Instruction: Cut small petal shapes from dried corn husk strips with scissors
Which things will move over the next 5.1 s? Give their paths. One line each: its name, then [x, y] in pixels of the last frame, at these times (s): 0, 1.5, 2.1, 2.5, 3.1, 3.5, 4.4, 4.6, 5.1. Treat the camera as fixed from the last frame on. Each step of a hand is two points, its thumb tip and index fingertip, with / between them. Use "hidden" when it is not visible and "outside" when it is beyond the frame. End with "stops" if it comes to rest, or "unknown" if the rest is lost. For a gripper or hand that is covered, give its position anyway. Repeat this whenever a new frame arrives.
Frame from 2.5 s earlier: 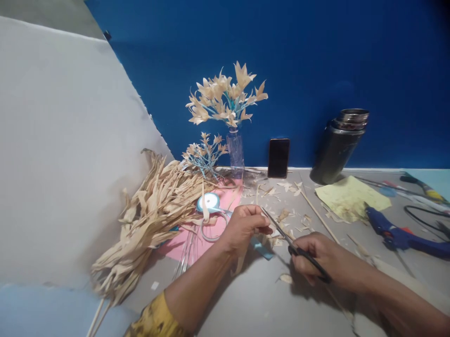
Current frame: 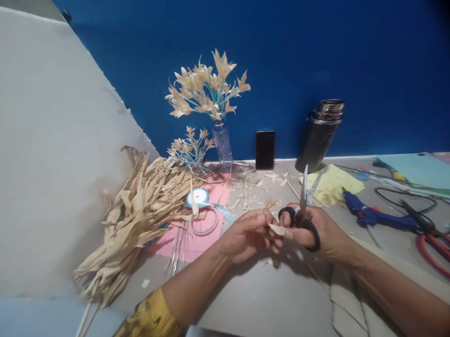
black-handled scissors: [302, 210] [305, 200] [297, 197] [285, 227] [292, 209] [292, 206] [274, 226] stops
small corn husk petal piece: [277, 229] [279, 213] [273, 213] [265, 219] [274, 222] [274, 221] [254, 207] stops
left hand: [268, 220]/[272, 227] [284, 215]/[278, 217] [271, 212]/[265, 214] [265, 223]/[261, 223] [274, 217]/[266, 220] [273, 217]/[266, 218] [258, 208]/[254, 211] stops
right hand: [277, 236]/[286, 230] [281, 213]/[285, 211] [282, 215]/[283, 214] [285, 247]/[290, 247] [277, 228]/[281, 224] [275, 225]/[281, 222] [271, 244]/[291, 256] [269, 243]/[289, 256] [273, 242]/[289, 254]

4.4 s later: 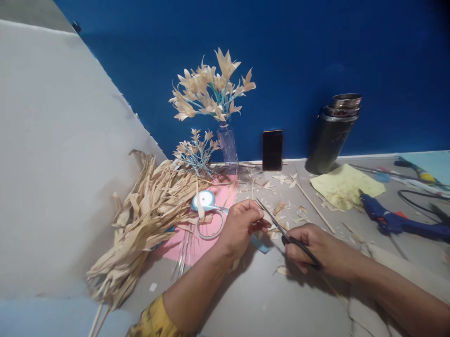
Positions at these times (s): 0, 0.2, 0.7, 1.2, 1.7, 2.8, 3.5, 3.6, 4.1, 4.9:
black-handled scissors: [283, 233] [285, 233] [284, 231] [308, 208] [324, 190] [326, 190] [303, 212] [306, 211] [315, 206] [288, 229]
small corn husk petal piece: [262, 213] [262, 212] [265, 215] [283, 222] [281, 218] hidden hidden hidden hidden hidden
pale dried corn husk strip: hidden hidden hidden hidden hidden [240, 258] [289, 228] [290, 227] [284, 214] [273, 211]
left hand: [266, 214]/[261, 216] [266, 214]/[261, 217] [267, 213]/[261, 216] [281, 222]/[274, 225] [282, 220]/[273, 221] [234, 233]/[237, 231] [298, 233]/[287, 245] [300, 234]/[292, 244] [278, 217]/[277, 212] [273, 210]/[272, 219]
right hand: [281, 253]/[304, 268] [279, 252]/[302, 268] [283, 250]/[301, 265] [287, 225]/[292, 220] [303, 203]/[305, 207] [305, 199]/[310, 202] [288, 234]/[299, 235] [293, 227]/[301, 228] [293, 214]/[298, 216] [282, 245]/[297, 251]

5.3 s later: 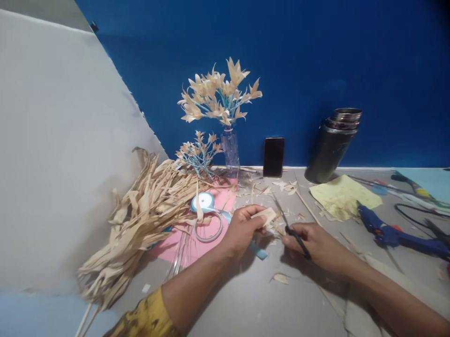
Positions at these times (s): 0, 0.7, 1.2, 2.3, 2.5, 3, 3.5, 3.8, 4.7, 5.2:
black-handled scissors: [289, 228] [289, 234] [310, 213] [296, 222] [295, 222] [309, 210] [311, 216] [305, 217] [292, 226] [293, 231]
pale dried corn husk strip: [266, 216] [266, 218] [283, 229] [280, 230] [279, 231] [304, 264] [285, 231] [284, 229] [281, 232] [283, 235]
left hand: [271, 217]/[270, 218] [266, 228]/[266, 228] [289, 236]/[281, 234] [287, 241]/[278, 245] [287, 242]/[281, 247] [314, 283]/[305, 281] [278, 233]/[278, 230] [286, 224]/[280, 226] [277, 236]/[283, 238] [276, 238]/[278, 242]
right hand: [278, 238]/[293, 251] [283, 250]/[305, 264] [289, 225]/[293, 227] [280, 241]/[289, 238] [284, 243]/[288, 240] [300, 226]/[303, 224] [291, 235]/[294, 229] [289, 234]/[291, 229] [294, 243]/[291, 241] [295, 243]/[299, 243]

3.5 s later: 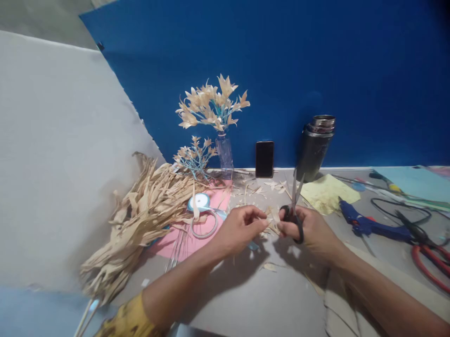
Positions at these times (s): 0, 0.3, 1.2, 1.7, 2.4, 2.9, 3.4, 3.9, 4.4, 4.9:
black-handled scissors: [293, 209] [288, 210] [279, 220] [280, 224] [280, 218] [284, 214] [280, 219] [287, 213] [294, 206] [286, 212]
left hand: [265, 225]/[266, 223] [272, 217]/[267, 220] [266, 229]/[271, 231] [265, 231]/[266, 235] [263, 233]/[265, 237] [265, 233]/[262, 237] [265, 234]/[266, 237] [268, 222]/[270, 227] [269, 219]/[268, 214] [275, 234]/[272, 231]
right hand: [276, 226]/[280, 221] [274, 225]/[277, 222] [281, 235]/[278, 233] [281, 235]/[285, 234] [278, 234]/[280, 233] [278, 230]/[279, 228] [278, 234]/[279, 232] [277, 225]/[279, 223] [277, 221]/[282, 217] [274, 231]/[278, 227]

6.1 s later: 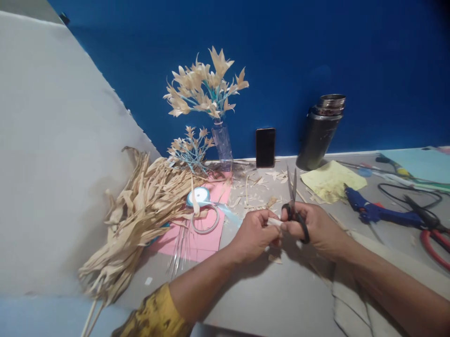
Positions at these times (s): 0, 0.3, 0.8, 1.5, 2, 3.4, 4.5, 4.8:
black-handled scissors: [292, 206] [304, 202] [304, 201] [300, 208] [305, 208] [305, 204] [310, 198] [317, 192]
pale dried corn husk strip: [275, 223] [280, 221] [282, 223] [281, 229] [283, 231] [282, 221] [288, 225] [284, 220]
left hand: [283, 233]/[280, 229] [275, 235]/[275, 229] [279, 238]/[278, 232] [281, 227]/[280, 227] [279, 228]/[282, 228] [277, 213]/[270, 221] [286, 222]/[279, 228] [276, 212]/[270, 221]
right hand: [283, 229]/[284, 222] [286, 223]/[290, 221] [284, 223]/[289, 221] [284, 233]/[289, 225] [283, 234]/[291, 227] [289, 231]/[289, 222] [295, 226]/[294, 225] [298, 214]/[298, 215]

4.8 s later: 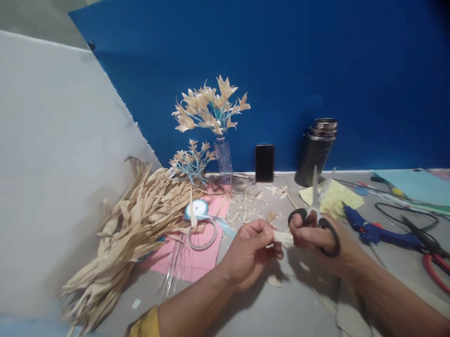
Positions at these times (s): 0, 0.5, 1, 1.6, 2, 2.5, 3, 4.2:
black-handled scissors: [314, 210] [307, 221] [278, 228] [281, 226] [303, 221] [275, 236] [277, 242] [274, 239]
pale dried corn husk strip: [283, 238] [276, 236] [258, 218] [259, 219] [272, 229] [256, 214] [256, 215] [256, 218]
left hand: [275, 229]/[269, 238] [283, 238]/[274, 242] [260, 219]/[253, 222] [261, 219]/[255, 225] [283, 240]/[277, 238] [265, 221]/[259, 227] [264, 223]/[258, 229] [268, 224]/[261, 232]
right hand: [297, 231]/[296, 232] [282, 236]/[286, 233] [274, 243]/[276, 254] [271, 239]/[272, 245] [277, 234]/[282, 232] [267, 253]/[277, 265] [269, 261]/[290, 275] [266, 253]/[297, 280]

